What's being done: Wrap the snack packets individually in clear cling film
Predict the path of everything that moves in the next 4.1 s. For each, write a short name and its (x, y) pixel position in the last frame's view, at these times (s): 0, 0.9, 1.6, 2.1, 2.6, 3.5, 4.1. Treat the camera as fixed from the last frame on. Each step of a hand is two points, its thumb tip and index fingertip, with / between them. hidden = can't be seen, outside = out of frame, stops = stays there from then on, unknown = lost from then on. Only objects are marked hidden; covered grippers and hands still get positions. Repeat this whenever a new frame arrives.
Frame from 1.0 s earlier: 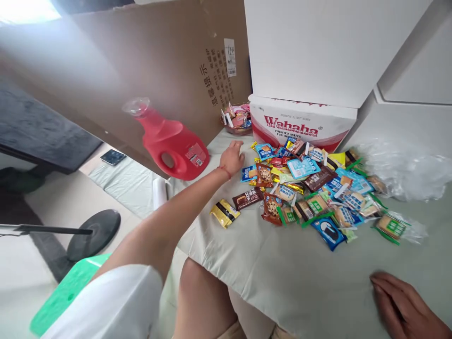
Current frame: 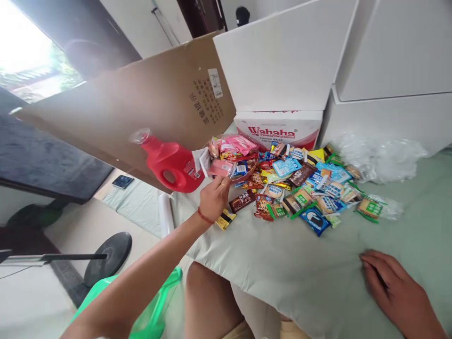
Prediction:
pink translucent plastic bowl: (233, 164) (291, 142) outside outside outside outside outside
left hand: (230, 185)/(233, 184) (266, 165)/(267, 173) (402, 316)/(404, 307) (333, 279)/(346, 269) (335, 281)/(347, 270) (298, 273)/(307, 272) (327, 263)/(321, 259)
right hand: (365, 272)/(359, 260) (375, 269)/(364, 264) unknown

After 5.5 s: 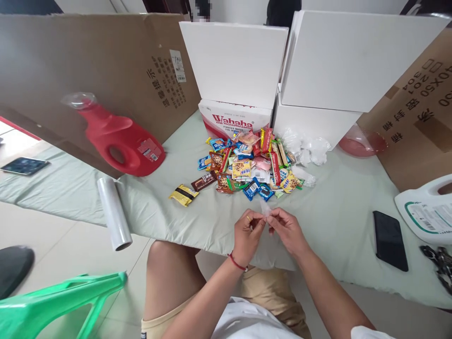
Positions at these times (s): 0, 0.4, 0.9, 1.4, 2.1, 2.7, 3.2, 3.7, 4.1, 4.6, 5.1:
clear cling film sheet: (266, 213) (265, 213) (266, 215) (278, 225) (289, 234) (278, 226) (279, 222) (276, 223) (285, 230) (287, 227) (293, 232)
left hand: (265, 216)/(262, 220) (234, 206)/(232, 212) (261, 217)/(263, 220) (251, 213)/(248, 217) (245, 213)/(243, 217) (255, 207)/(255, 213) (239, 206)/(237, 212) (224, 203)/(221, 203) (268, 232)/(263, 243) (252, 234)/(256, 223) (258, 222)/(258, 218)
right hand: (272, 216)/(270, 218) (294, 218)/(294, 223) (274, 224)/(273, 218) (296, 211)/(295, 214) (294, 212)/(289, 215) (303, 214)/(300, 217) (311, 213)/(310, 216) (312, 210)/(311, 215) (309, 210)/(309, 214) (323, 207)/(322, 211) (278, 237)/(268, 230)

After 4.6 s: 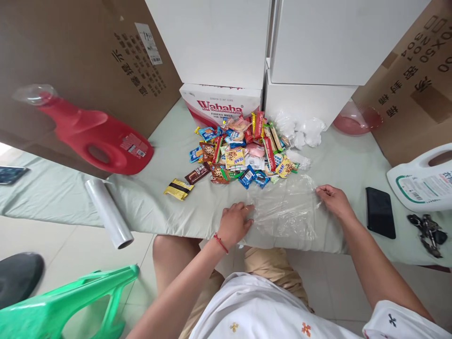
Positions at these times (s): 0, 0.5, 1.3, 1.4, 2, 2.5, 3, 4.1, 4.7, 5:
clear cling film sheet: (284, 211) (289, 215) (285, 220) (285, 220) (281, 222) (277, 221) (269, 217) (268, 223) stops
left hand: (250, 220)/(254, 210) (255, 209)/(255, 205) (251, 236)/(254, 225) (254, 230)/(249, 235) (253, 242)/(271, 226) (240, 214)/(247, 208) (241, 208)/(242, 194) stops
right hand: (317, 188)/(316, 192) (274, 221)/(265, 216) (268, 179)/(266, 183) (266, 183)/(265, 185) (255, 181)/(253, 182) (245, 241)/(241, 223) (253, 217)/(245, 214) (267, 212)/(270, 222) (266, 223)/(261, 208) (250, 173)/(253, 170)

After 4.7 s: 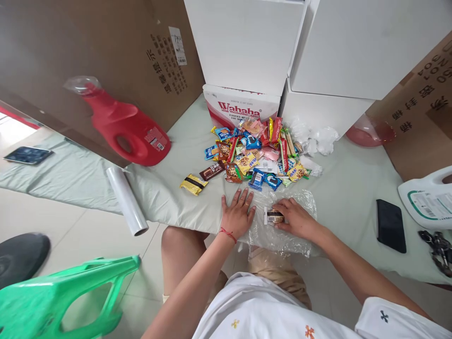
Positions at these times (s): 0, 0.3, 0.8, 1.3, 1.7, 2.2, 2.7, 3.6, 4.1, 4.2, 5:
clear cling film sheet: (280, 223) (280, 223) (280, 223) (280, 223) (280, 223) (280, 223) (280, 223) (268, 230) (280, 230) (282, 231) (275, 219)
green-edged cracker packet: hidden hidden hidden (238, 171) (281, 199) (277, 218) (277, 215) (271, 218) (273, 217) (273, 216) (273, 211)
left hand: (254, 207)/(254, 192) (254, 207)/(254, 192) (254, 207)/(254, 192) (254, 207)/(254, 193) (254, 207)/(255, 192) (254, 206)/(254, 192) (254, 207)/(253, 192) (233, 208)/(236, 206) (262, 231)/(273, 227) (260, 231)/(273, 227) (274, 248)/(267, 213)
right hand: (276, 224)/(272, 209) (264, 173)/(266, 171) (269, 166)/(265, 159) (235, 175)/(239, 172) (286, 200)/(290, 205) (286, 212)/(285, 210) (275, 208)/(275, 194) (282, 235)/(266, 228) (283, 260)/(275, 244) (286, 272)/(276, 258) (283, 208)/(277, 208)

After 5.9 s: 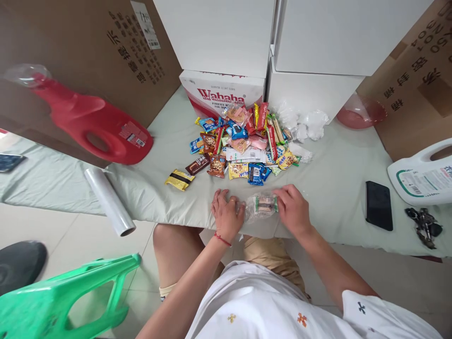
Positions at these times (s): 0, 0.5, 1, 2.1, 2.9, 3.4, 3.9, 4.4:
clear cling film sheet: (261, 206) (268, 204) (271, 206) (262, 201) (260, 204) (254, 207) (260, 219) (282, 228)
white-edged cracker packet: hidden hidden hidden hidden hidden hidden (259, 218) (281, 230)
left hand: (241, 203)/(238, 202) (238, 203)/(240, 204) (264, 195)/(265, 197) (270, 208)/(267, 190) (261, 217)/(262, 197) (253, 217)/(258, 195) (256, 204)/(257, 202) (272, 214)/(273, 220)
right hand: (281, 198)/(272, 194) (297, 180)/(290, 175) (264, 209)/(259, 198) (263, 198)/(258, 200) (264, 238)/(253, 226) (259, 207)/(249, 200) (263, 206)/(255, 205) (285, 215)/(287, 223)

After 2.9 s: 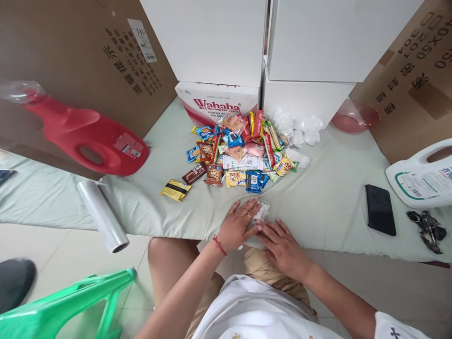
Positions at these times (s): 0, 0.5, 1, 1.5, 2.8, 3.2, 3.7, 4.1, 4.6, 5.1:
clear cling film sheet: (259, 213) (253, 216) (259, 229) (281, 238) (367, 141) stops
white-edged cracker packet: hidden hidden (258, 228) (282, 239) hidden hidden hidden hidden hidden hidden
green-edged cracker packet: (260, 211) hidden hidden hidden (366, 141) stops
clear cling film sheet: hidden hidden hidden hidden (303, 154) (289, 216) (270, 222) (266, 207) (267, 216) (272, 208)
left hand: (260, 226)/(261, 205) (252, 226)/(256, 203) (255, 213)/(256, 211) (271, 223)/(273, 229) (250, 240)/(237, 251) (271, 216)/(267, 202) (267, 218)/(267, 215) (248, 211)/(245, 215) (253, 212)/(250, 218) (237, 210)/(233, 218)
right hand: (264, 248)/(253, 236) (258, 216)/(247, 209) (262, 215)/(254, 214) (286, 224)/(287, 232) (312, 162)/(313, 163) (286, 205)/(285, 206) (275, 210)/(275, 215) (273, 210)/(273, 213) (282, 209)/(281, 212) (304, 199)/(303, 203)

